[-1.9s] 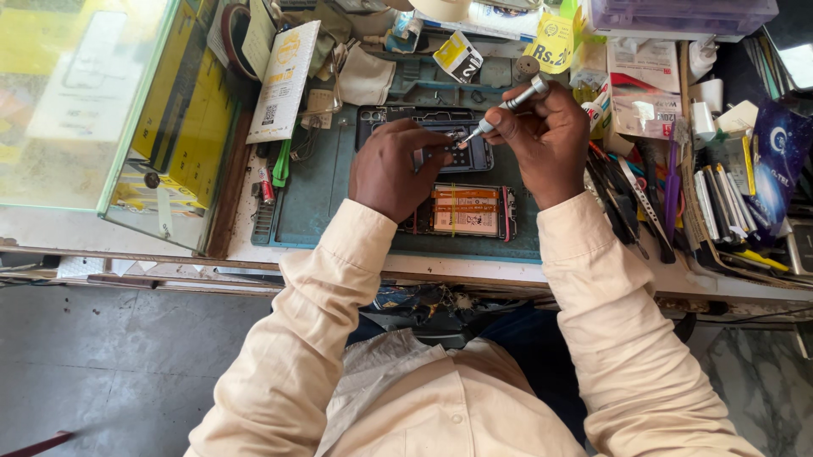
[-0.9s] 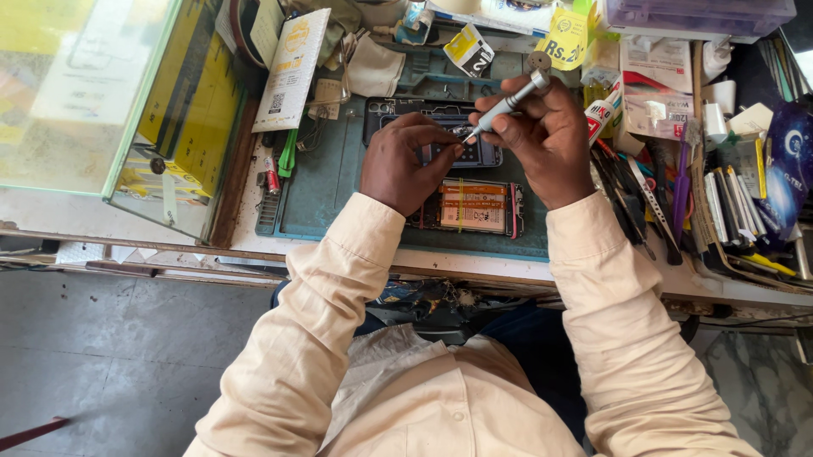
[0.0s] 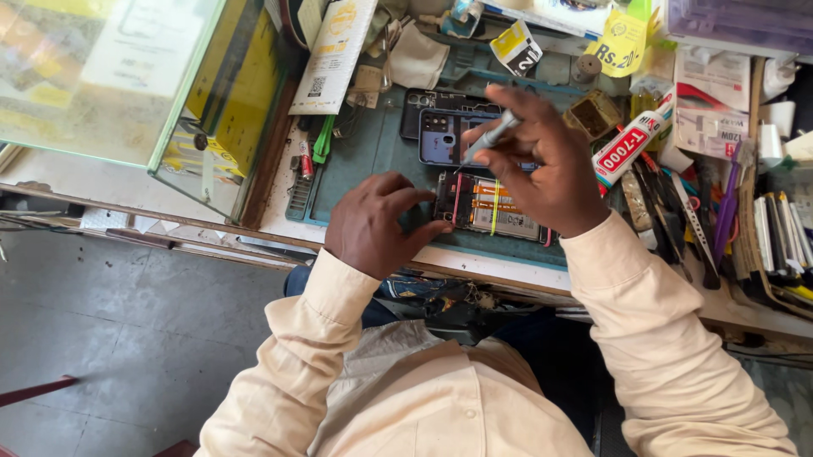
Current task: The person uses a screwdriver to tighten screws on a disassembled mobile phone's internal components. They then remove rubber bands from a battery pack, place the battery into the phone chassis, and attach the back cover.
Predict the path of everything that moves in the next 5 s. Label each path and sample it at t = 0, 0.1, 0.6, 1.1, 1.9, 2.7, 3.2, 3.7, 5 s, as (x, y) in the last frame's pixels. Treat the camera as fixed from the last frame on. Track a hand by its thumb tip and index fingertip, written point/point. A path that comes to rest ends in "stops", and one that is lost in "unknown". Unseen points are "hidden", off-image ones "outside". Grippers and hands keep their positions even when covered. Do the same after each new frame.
silver precision screwdriver: (489, 137) (480, 144) (468, 155) (461, 150) (460, 145) (457, 155) (456, 157) (461, 154) (537, 104)
left hand: (447, 232)/(427, 201) (447, 232)/(429, 201) (445, 233)/(431, 200) (446, 233)/(431, 201) (447, 230)/(430, 200) (448, 232)/(431, 200) (448, 230)/(431, 198) (448, 230)/(430, 201) (462, 230)/(439, 166)
right hand: (483, 155)/(495, 92) (476, 161)/(481, 96) (462, 173)/(459, 117) (447, 175)/(447, 112) (460, 171)/(452, 110) (456, 178)/(445, 115) (456, 178)/(444, 123) (458, 176)/(453, 127) (519, 122)/(538, 59)

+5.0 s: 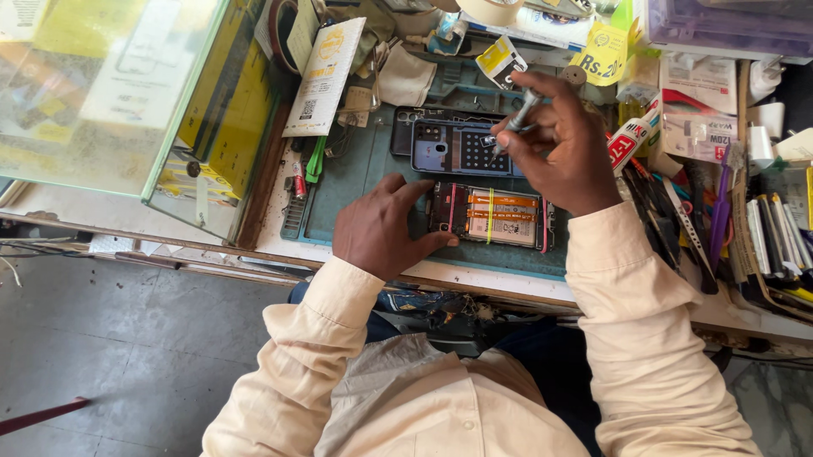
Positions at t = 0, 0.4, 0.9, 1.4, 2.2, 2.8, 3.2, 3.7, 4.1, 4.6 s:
silver precision screwdriver: (518, 118) (509, 123) (478, 152) (463, 162) (463, 165) (463, 162) (464, 160) (492, 133) stops
left hand: (454, 244)/(428, 182) (454, 250)/(430, 181) (435, 225)/(435, 190) (433, 218)/(429, 209) (424, 209)/(426, 204) (419, 204)/(425, 199) (418, 201)/(425, 200) (439, 170)/(442, 167) (439, 174)/(443, 176) (433, 169)/(441, 185)
right hand: (503, 136)/(515, 75) (494, 140)/(505, 84) (474, 164)/(479, 105) (457, 179)/(464, 123) (456, 184)/(461, 135) (460, 178)/(463, 131) (462, 178)/(461, 127) (484, 150)/(501, 92) (490, 149)/(504, 87) (482, 152)/(497, 94)

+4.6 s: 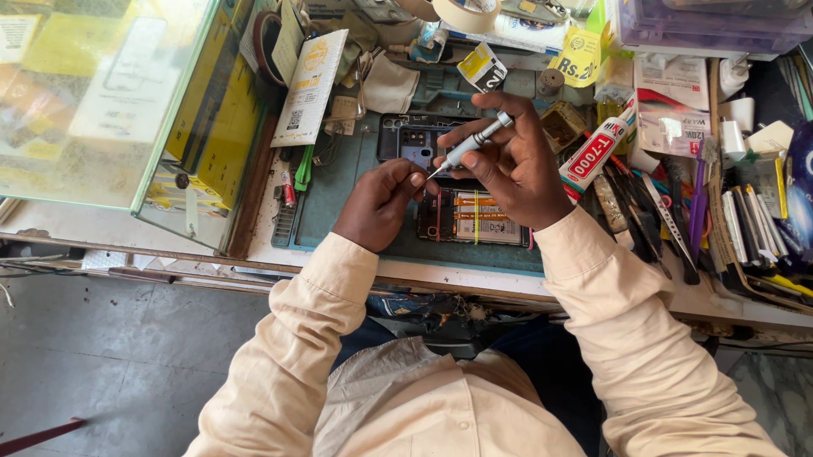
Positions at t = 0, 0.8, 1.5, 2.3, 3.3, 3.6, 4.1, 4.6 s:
silver precision screwdriver: (471, 143) (455, 176) (434, 212) stops
left hand: (420, 176)/(428, 191) (404, 194)/(411, 184) (414, 219)/(411, 202) (415, 219)/(417, 198) (411, 220)/(416, 198) (416, 221)/(416, 204) (417, 222)/(415, 204) (414, 220)/(406, 211)
right hand: (466, 158)/(478, 103) (447, 199)/(449, 139) (428, 233)/(415, 191) (428, 231)/(408, 187) (431, 231)/(411, 187) (427, 235)/(412, 190) (429, 232)/(410, 185) (430, 233)/(413, 197)

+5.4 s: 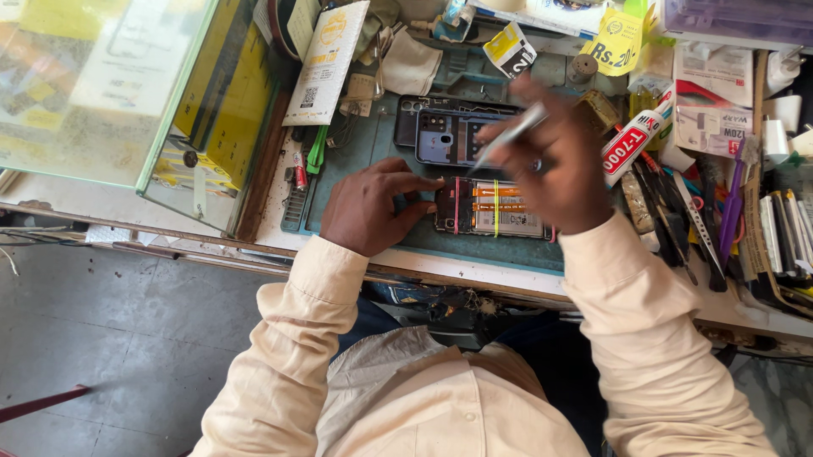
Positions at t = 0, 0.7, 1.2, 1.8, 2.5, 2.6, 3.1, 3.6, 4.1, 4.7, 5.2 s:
silver precision screwdriver: (507, 137) (535, 113) (508, 130) (473, 154) (465, 165) (464, 166) (464, 169) (493, 150) (494, 157) (484, 172) (490, 170)
left hand: (429, 209)/(440, 185) (418, 201)/(440, 182) (426, 202)/(437, 181) (431, 208)/(435, 189) (425, 203)/(427, 194) (426, 204)/(426, 193) (426, 203)/(428, 192) (413, 183)/(406, 180) (425, 204)/(413, 196) (431, 209)/(414, 196) (431, 211)/(416, 197)
right hand: (495, 148)/(516, 89) (522, 117)/(539, 60) (498, 134)/(521, 74) (466, 164)/(476, 109) (464, 181)/(464, 129) (462, 185)/(461, 135) (460, 183)/(463, 136) (481, 163)/(497, 105) (481, 166)/(483, 116) (484, 177)/(472, 139) (476, 186)/(474, 140)

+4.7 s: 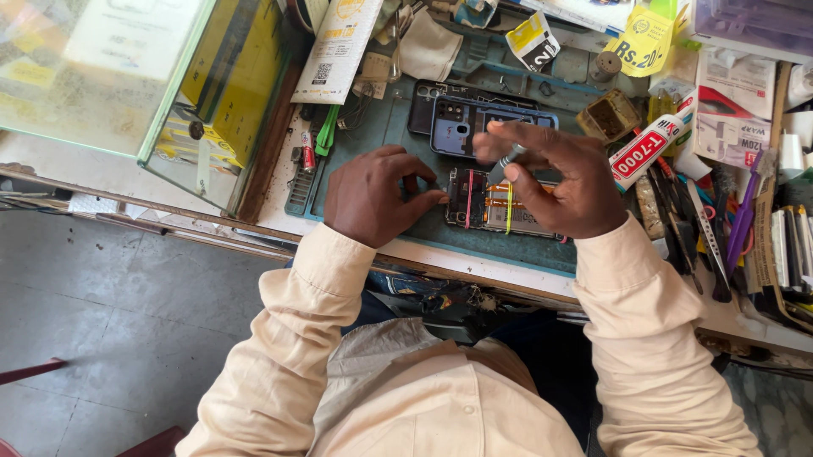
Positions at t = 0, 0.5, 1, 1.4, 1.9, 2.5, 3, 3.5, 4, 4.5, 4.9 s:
silver precision screwdriver: (506, 164) (512, 163) (516, 156) (510, 151) (509, 156) (509, 156) (511, 158) (512, 154) (510, 159) (578, 107) (553, 117)
left hand: (444, 199)/(427, 184) (444, 201)/(428, 186) (443, 201)/(432, 184) (432, 193)/(444, 176) (450, 204)/(448, 185) (459, 232)/(460, 189) stops
right hand: (505, 170)/(497, 128) (494, 178)/(499, 130) (496, 175)/(498, 123) (499, 170)/(497, 117) (502, 178)/(497, 128) (500, 182)/(499, 123) (500, 180)/(501, 129) (506, 176)/(502, 116) (500, 183)/(500, 126) (555, 116)/(594, 68) (535, 130)/(560, 79)

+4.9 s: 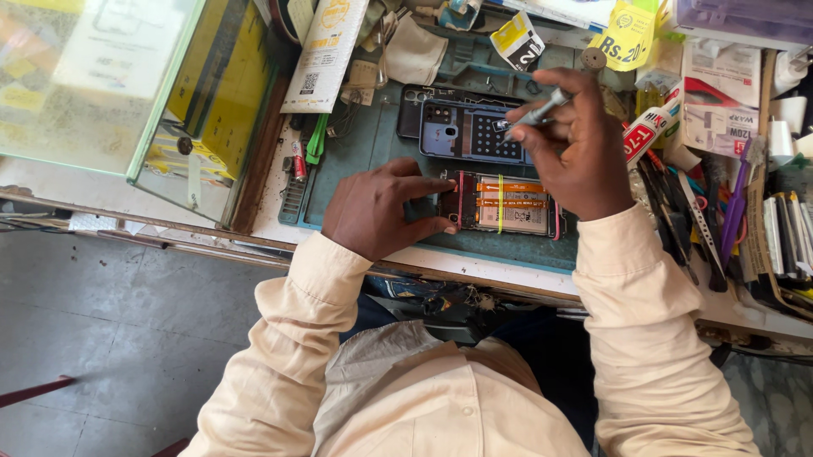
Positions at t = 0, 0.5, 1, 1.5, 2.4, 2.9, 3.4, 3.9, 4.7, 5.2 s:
silver precision screwdriver: (536, 114) (529, 118) (502, 140) (481, 151) (476, 151) (472, 137) (463, 144) (456, 132) stops
left hand: (448, 233)/(447, 186) (447, 222)/(447, 187) (432, 198)/(442, 171) (436, 203)/(435, 192) (434, 195)/(437, 177) (444, 230)/(432, 188) stops
right hand: (519, 128)/(540, 76) (513, 133)/(533, 80) (492, 153)/(512, 91) (471, 168)/(485, 112) (467, 168)/(484, 124) (461, 155)/(471, 94) (449, 167)/(452, 109) (449, 154)/(438, 101) (448, 150)/(445, 93) (457, 155)/(447, 90)

